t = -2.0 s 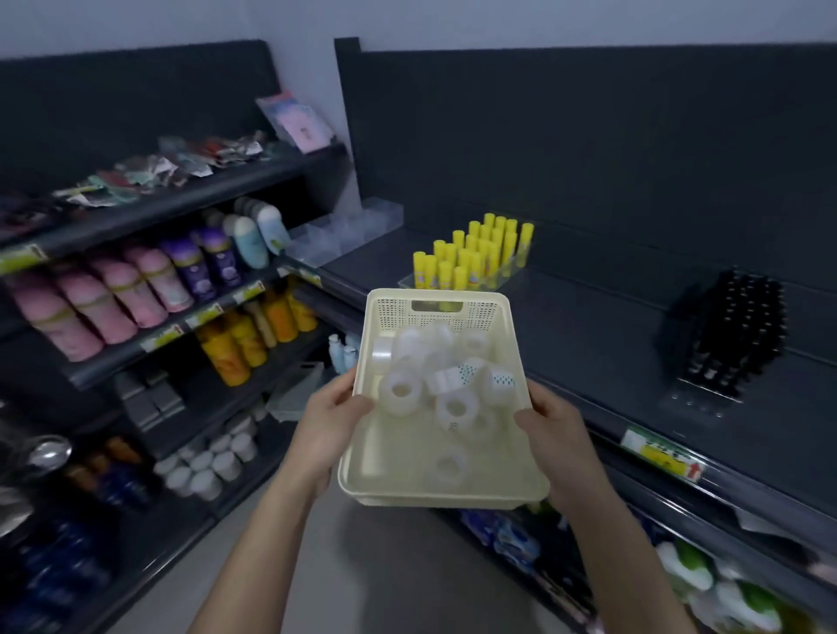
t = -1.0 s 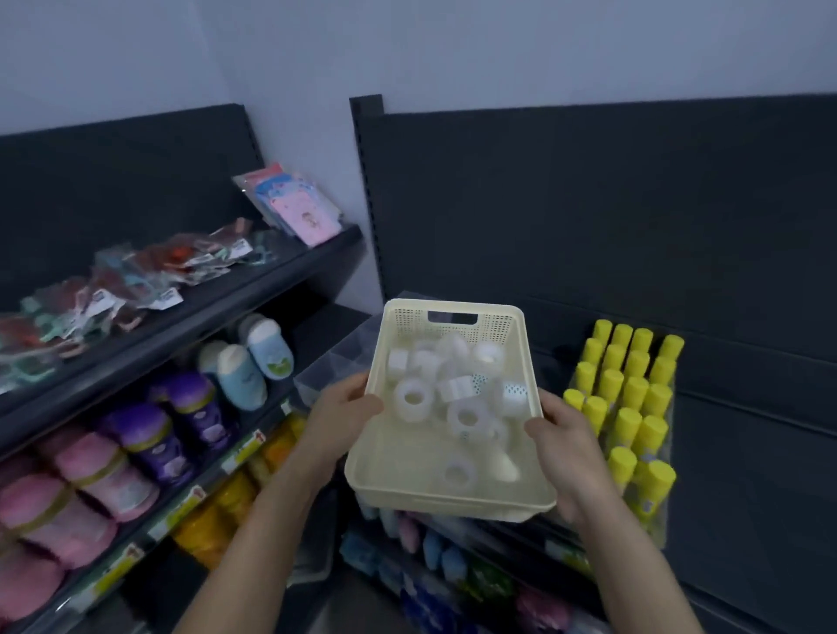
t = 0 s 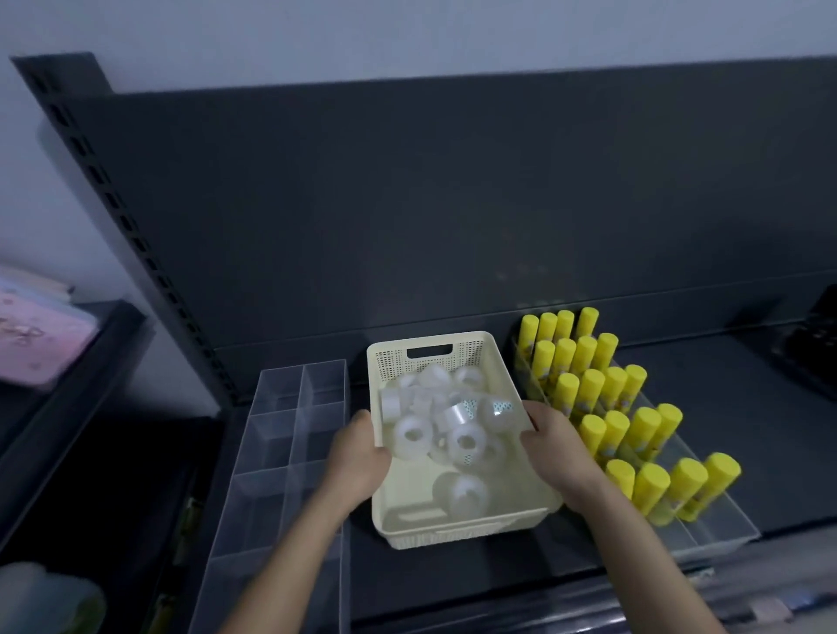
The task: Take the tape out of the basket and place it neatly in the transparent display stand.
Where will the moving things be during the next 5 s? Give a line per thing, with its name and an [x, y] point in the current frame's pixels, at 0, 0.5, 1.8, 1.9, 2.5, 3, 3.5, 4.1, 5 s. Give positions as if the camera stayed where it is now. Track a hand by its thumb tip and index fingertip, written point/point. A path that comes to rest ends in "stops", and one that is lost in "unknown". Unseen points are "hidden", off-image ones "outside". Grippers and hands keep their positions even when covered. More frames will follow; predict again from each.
stack of clear tape rolls: hidden hidden [415, 426] [415, 421] [373, 392] [317, 385] [276, 379] [280, 385] [283, 391]
stack of clear tape rolls: hidden hidden [459, 422] [460, 425] [456, 436] [388, 404] [326, 368] [313, 382] [316, 384]
left hand: [371, 446]/[381, 436] [410, 418]/[404, 386] [410, 436]/[412, 418] [419, 424]/[411, 412] [376, 408]/[373, 382] [315, 401]/[314, 372] [278, 385]/[267, 372] [282, 402]/[280, 363] [283, 394]/[279, 387]
right hand: [530, 438]/[493, 426] [489, 411]/[477, 379] [459, 432]/[453, 386] [462, 434]/[450, 383] [459, 446]/[454, 414] [385, 414]/[380, 377] [328, 363]/[332, 350] [315, 375]/[317, 370] [318, 374]/[315, 359]

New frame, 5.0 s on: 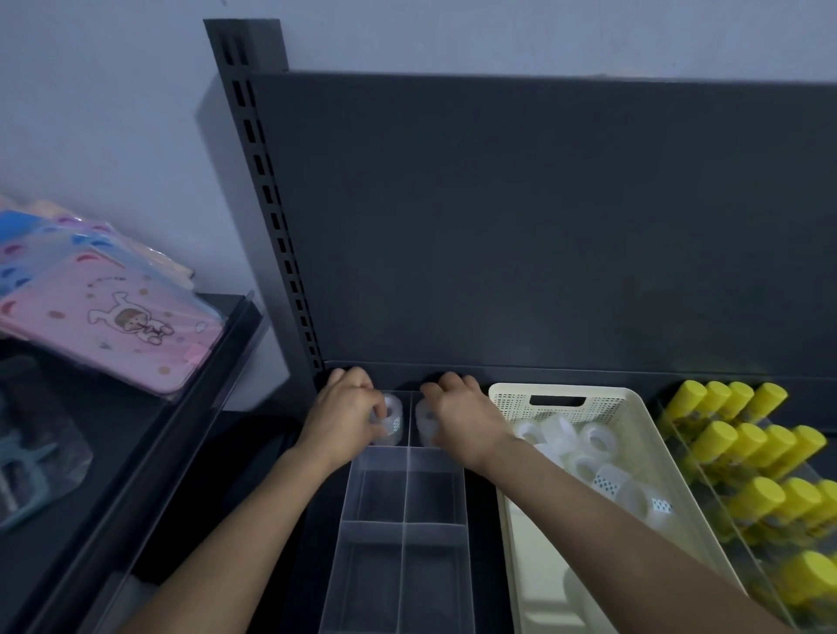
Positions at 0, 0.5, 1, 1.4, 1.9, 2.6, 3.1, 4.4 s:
stack of clear tape rolls: hidden hidden hidden hidden [620, 592] [546, 480] [519, 472] [464, 457]
stack of clear tape rolls: hidden hidden hidden hidden hidden hidden [548, 520] [542, 537]
left hand: [389, 423]/[386, 413] [402, 417]/[403, 400] [594, 558]/[599, 516] [589, 558]/[596, 515] [597, 601]/[660, 583] [557, 510]/[570, 456] [529, 505]/[541, 450] [482, 490]/[478, 428]
right hand: [434, 410]/[429, 389] [484, 420]/[471, 381] [645, 497]/[633, 476] [677, 520]/[654, 495] [695, 532]/[672, 514] [618, 496]/[595, 476] [553, 536]/[557, 517] [547, 572]/[526, 514]

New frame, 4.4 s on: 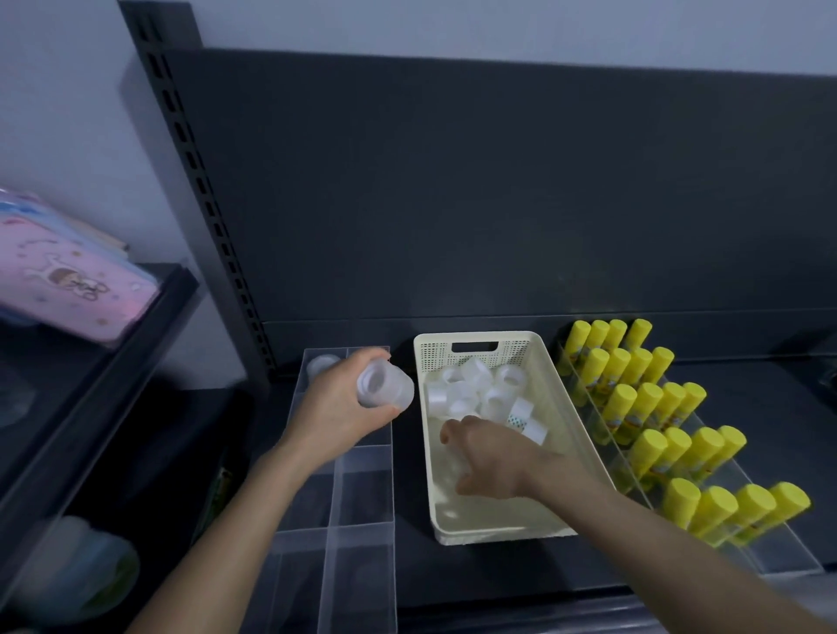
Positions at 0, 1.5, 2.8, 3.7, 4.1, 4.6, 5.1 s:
stack of clear tape rolls: [385, 386] [314, 418] [322, 427] stops
stack of clear tape rolls: [456, 451] [365, 414] stops
stack of clear tape rolls: hidden hidden hidden [464, 394] [464, 415] [484, 416] [488, 408]
stack of clear tape rolls: hidden hidden hidden hidden hidden [516, 448] [524, 463]
left hand: [398, 408]/[394, 359] [309, 423]/[314, 409] [327, 431]/[333, 384] [437, 392]/[447, 381] [471, 425]/[480, 397] [476, 440]/[479, 414] [482, 423]/[480, 399]
right hand: [460, 476]/[445, 437] [368, 404]/[362, 374] [380, 396]/[373, 356] [509, 418]/[509, 394] [510, 427]/[504, 394] [510, 434]/[518, 418] [514, 447]/[523, 426]

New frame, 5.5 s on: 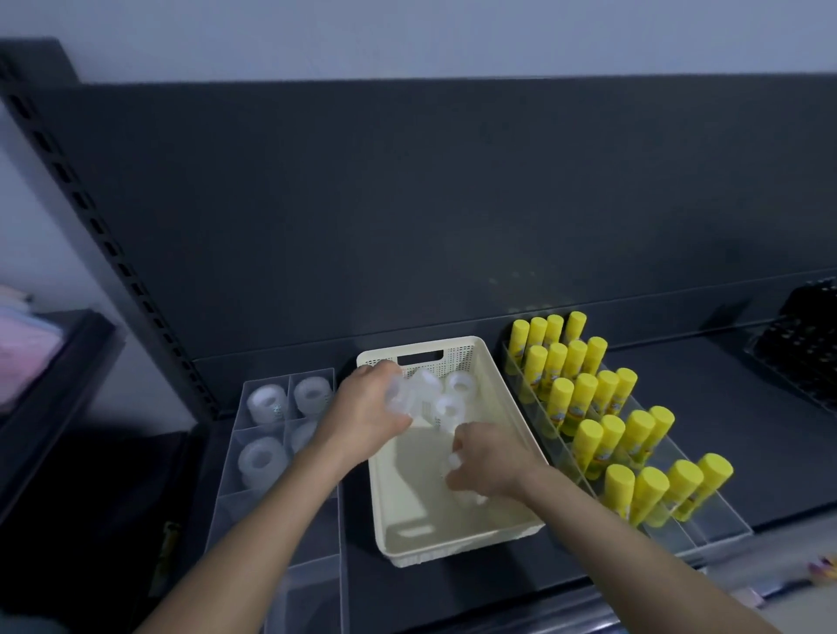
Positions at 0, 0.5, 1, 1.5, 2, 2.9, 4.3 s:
stack of clear tape rolls: [402, 395] [379, 396] [277, 409] [239, 522] [228, 534] [246, 542] hidden
stack of clear tape rolls: [460, 471] [437, 448] [396, 412] [302, 511] [307, 509] [311, 517] [311, 517]
left hand: [402, 408]/[396, 377] [390, 412]/[382, 363] [290, 432]/[286, 386] [228, 535]/[249, 498] [256, 528]/[247, 455] [252, 555]/[272, 487] [407, 392]/[400, 388]
right hand: [446, 474]/[453, 449] [430, 470]/[421, 430] [394, 433]/[388, 396] [308, 518]/[308, 492] [294, 504]/[290, 451] [312, 484]/[296, 436] [446, 430]/[446, 413]

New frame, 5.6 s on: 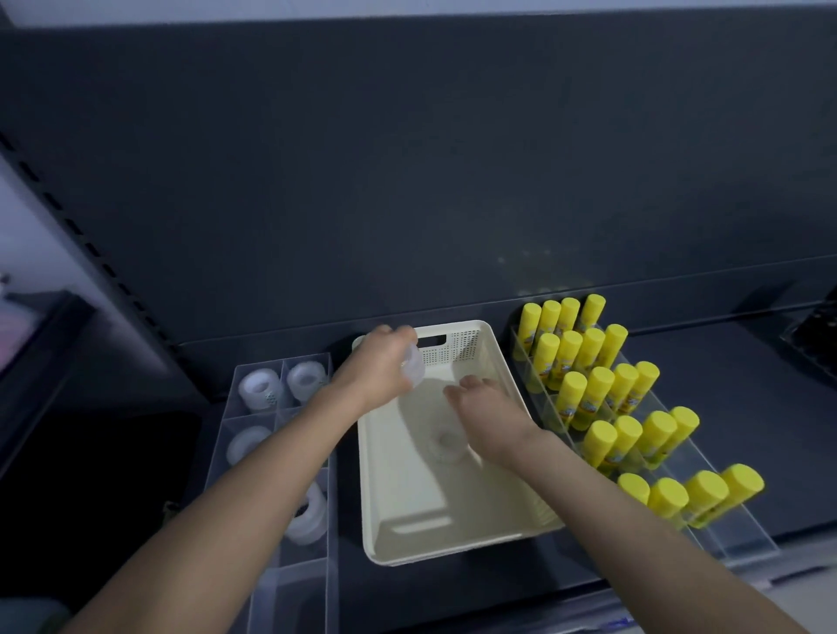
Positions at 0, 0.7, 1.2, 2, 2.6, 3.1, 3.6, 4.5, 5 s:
stack of clear tape rolls: [412, 365] [374, 377] [361, 402] [206, 553] outside outside outside outside outside
stack of clear tape rolls: [451, 434] [438, 422] [437, 427] [323, 528] [278, 621] [286, 627] [290, 627] [290, 627] hidden
left hand: [409, 362]/[408, 350] [377, 391]/[377, 354] [365, 412]/[364, 383] [229, 570]/[227, 502] outside/[221, 584] outside/[217, 577] outside/[231, 580] [357, 500]/[338, 441] [389, 439]/[386, 440]
right hand: [475, 424]/[458, 400] [446, 437]/[430, 398] [448, 446]/[434, 417] [310, 566]/[304, 501] outside/[265, 580] outside/[258, 577] [295, 577]/[281, 522] [436, 466]/[432, 436] [507, 426]/[512, 411]

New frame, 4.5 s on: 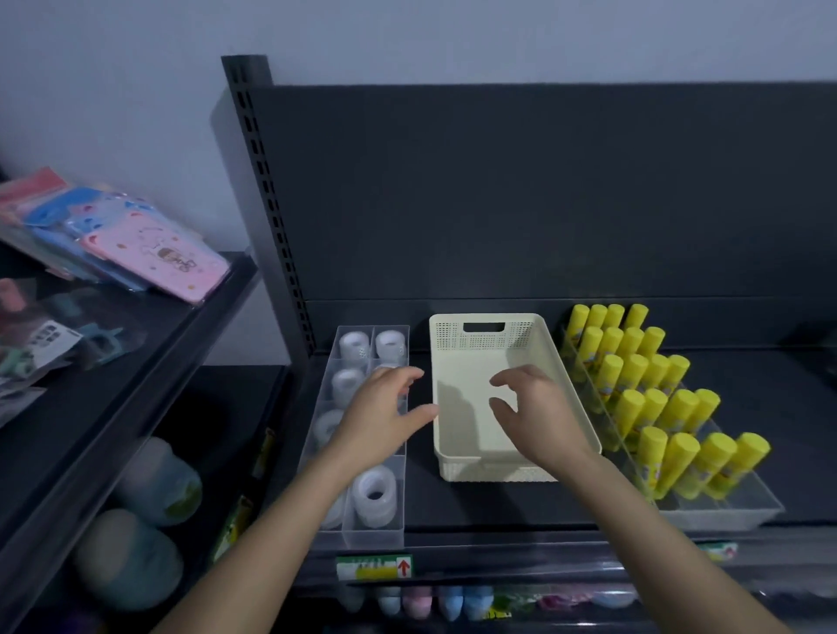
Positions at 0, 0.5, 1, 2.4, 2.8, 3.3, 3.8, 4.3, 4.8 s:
cream plastic basket: [502, 396] [499, 396] [506, 371] outside outside outside outside outside outside
left hand: [435, 406]/[423, 369] [456, 384]/[452, 386] [454, 361]/[455, 356] outside outside outside outside outside outside
right hand: [495, 396]/[492, 377] [551, 389]/[556, 381] [555, 374]/[560, 361] outside outside outside outside outside outside

